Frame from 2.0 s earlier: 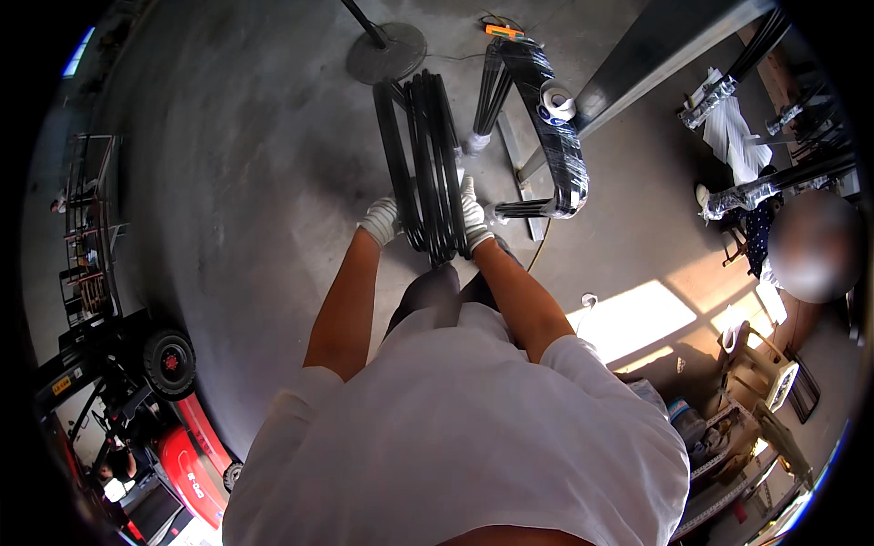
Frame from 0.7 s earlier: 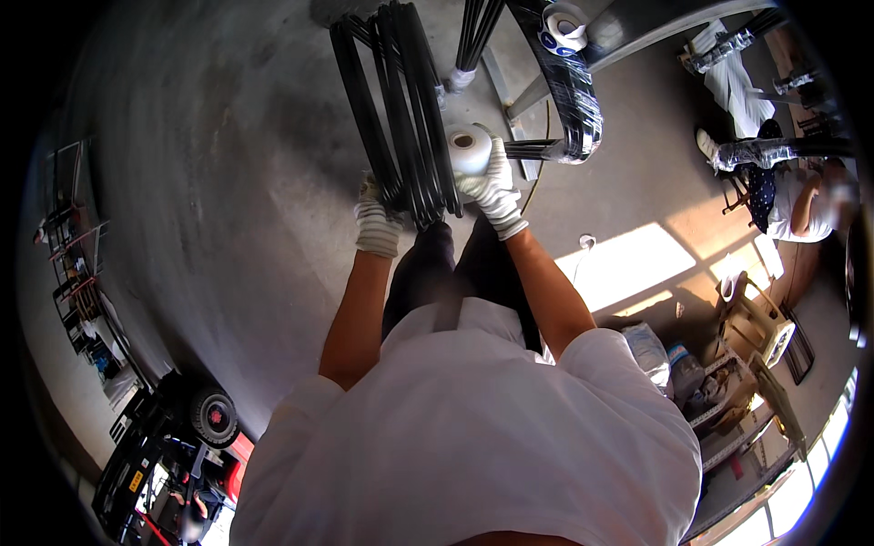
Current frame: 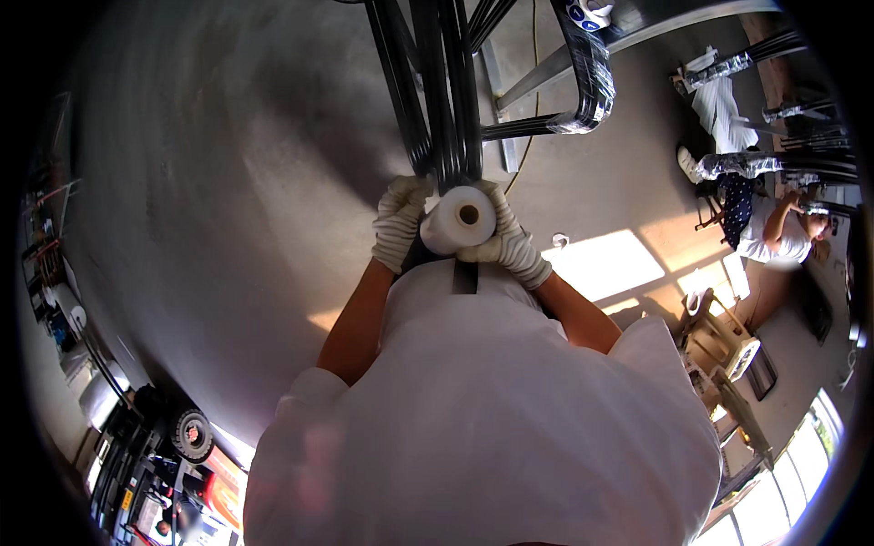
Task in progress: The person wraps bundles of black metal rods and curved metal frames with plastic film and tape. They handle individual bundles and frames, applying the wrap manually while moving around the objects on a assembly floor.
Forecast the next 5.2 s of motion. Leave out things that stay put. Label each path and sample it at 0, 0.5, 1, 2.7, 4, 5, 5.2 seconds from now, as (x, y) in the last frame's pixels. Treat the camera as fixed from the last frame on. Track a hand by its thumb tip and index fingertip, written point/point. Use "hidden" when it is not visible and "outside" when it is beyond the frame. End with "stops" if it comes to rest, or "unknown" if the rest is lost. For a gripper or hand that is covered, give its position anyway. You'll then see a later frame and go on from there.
bundle of curved black metal frames: (434, 96) (437, 83) (421, 52) (428, 87) (475, 102) (425, 127) (425, 127)
small roll of plastic film: (460, 220) (467, 185) (462, 201) (469, 127) (521, 176) (366, 185) (369, 174)
left hand: (422, 190)/(424, 188) (485, 224)/(456, 162) (481, 234)/(439, 167) (475, 147)/(485, 133) (417, 143)/(478, 159) (376, 225)/(363, 154) (362, 182)/(369, 160)
right hand: (458, 256)/(469, 187) (466, 214)/(474, 160) (456, 144)/(422, 158) (478, 141)/(497, 119) (498, 202)/(540, 178) (363, 242)/(404, 191) (438, 182)/(439, 168)

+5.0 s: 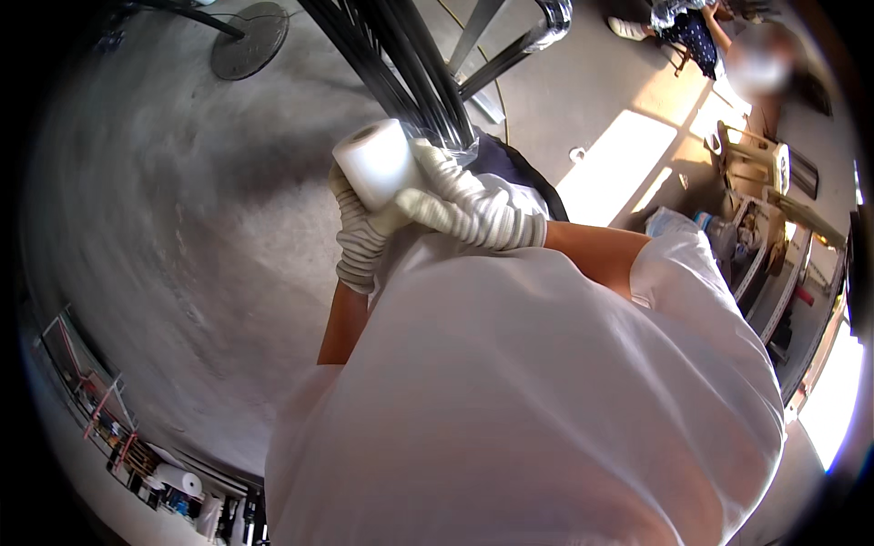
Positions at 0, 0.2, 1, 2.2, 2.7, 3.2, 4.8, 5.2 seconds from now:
bundle of curved black metal frames: (403, 68) (403, 68) (411, 52) (366, 87) (414, 66) (414, 66) (365, 96) (397, 82)
small roll of plastic film: (377, 164) (370, 167) (552, 116) hidden (459, 78) (516, 63) hidden hidden
left hand: (413, 197)/(353, 145) (368, 176)/(361, 156) (411, 128)/(403, 97) (349, 151)/(353, 138) (377, 82)/(367, 71) (453, 110)/(439, 79) (339, 134)/(338, 127) (400, 113)/(408, 111)
right hand: (411, 216)/(419, 149) (448, 120)/(438, 114) (552, 123)/(545, 85) (393, 99)/(395, 98) (446, 97)/(461, 69) (510, 52)/(509, 33) (377, 114)/(366, 120) (421, 76)/(406, 77)

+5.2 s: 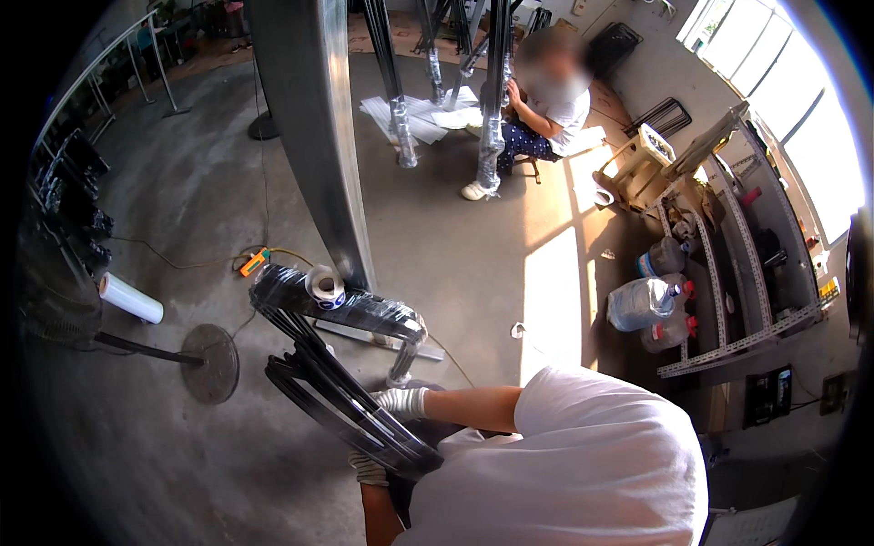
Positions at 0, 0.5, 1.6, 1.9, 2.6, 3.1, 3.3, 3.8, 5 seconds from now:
bundle of curved black metal frames: (348, 409) (361, 402) (285, 435) (347, 447) (346, 436) (354, 439) (355, 443) (352, 430) (349, 458)
small roll of plastic film: hidden (400, 375) (300, 488) (305, 494) (318, 440) (329, 402) (333, 387) (348, 367) (257, 422)
left hand: (364, 429)/(368, 423) (352, 407)/(339, 387) (312, 486)/(301, 478) (314, 483)/(287, 484) (293, 448)/(276, 438) (303, 414)/(315, 389) (302, 413)/(310, 396) (309, 405)/(314, 394) (285, 464)/(272, 447)
right hand: (360, 412)/(352, 412) (382, 383)/(377, 343) (316, 477)/(309, 461) (354, 422)/(348, 418) (324, 405)/(321, 407) (322, 418)/(317, 407) (330, 393)/(330, 390) (356, 406)/(352, 396) (261, 435)/(247, 416)

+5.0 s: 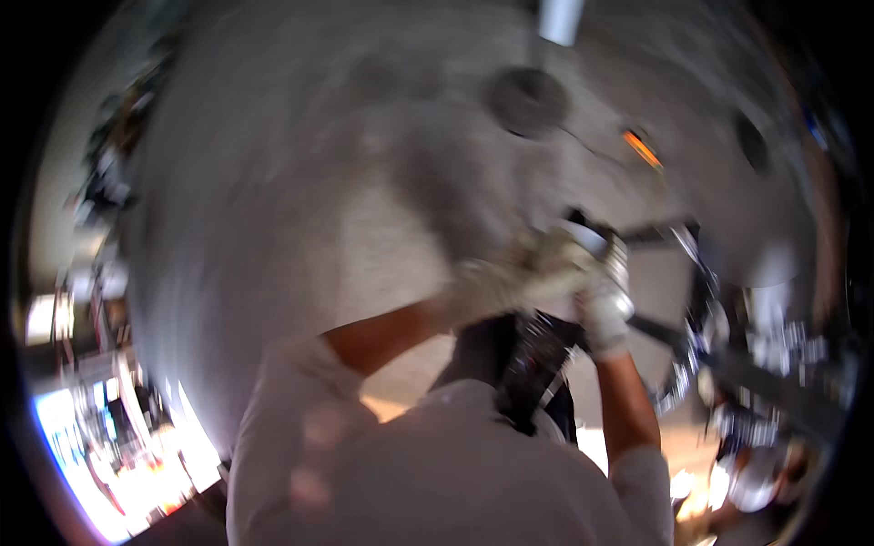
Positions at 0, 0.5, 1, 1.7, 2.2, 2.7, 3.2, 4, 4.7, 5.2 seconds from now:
bundle of curved black metal frames: (539, 341) (554, 330) (597, 320) (604, 344) (597, 335) (621, 328) (598, 266) (598, 266) (594, 243) (543, 267)
small roll of plastic film: (584, 243) (529, 246) (569, 287) (650, 321) (634, 312) (651, 263) (596, 239) (568, 247) (517, 237) (497, 274)
left hand: (530, 269)/(554, 259) (554, 250)/(535, 239) (581, 279)/(581, 272) (617, 290)/(635, 275) (644, 279)/(643, 275) (635, 260)/(633, 246) (578, 202)/(595, 222) (588, 232)/(576, 234) (543, 239)/(518, 212) (514, 264)/(518, 264)
right hand: (572, 250)/(584, 226) (599, 244)/(582, 236) (615, 289)/(602, 284) (649, 308)/(640, 311) (636, 303)/(634, 292) (663, 252)/(658, 253) (599, 230)/(629, 241) (641, 273)/(632, 273) (604, 258)/(564, 242) (562, 286)/(537, 280)

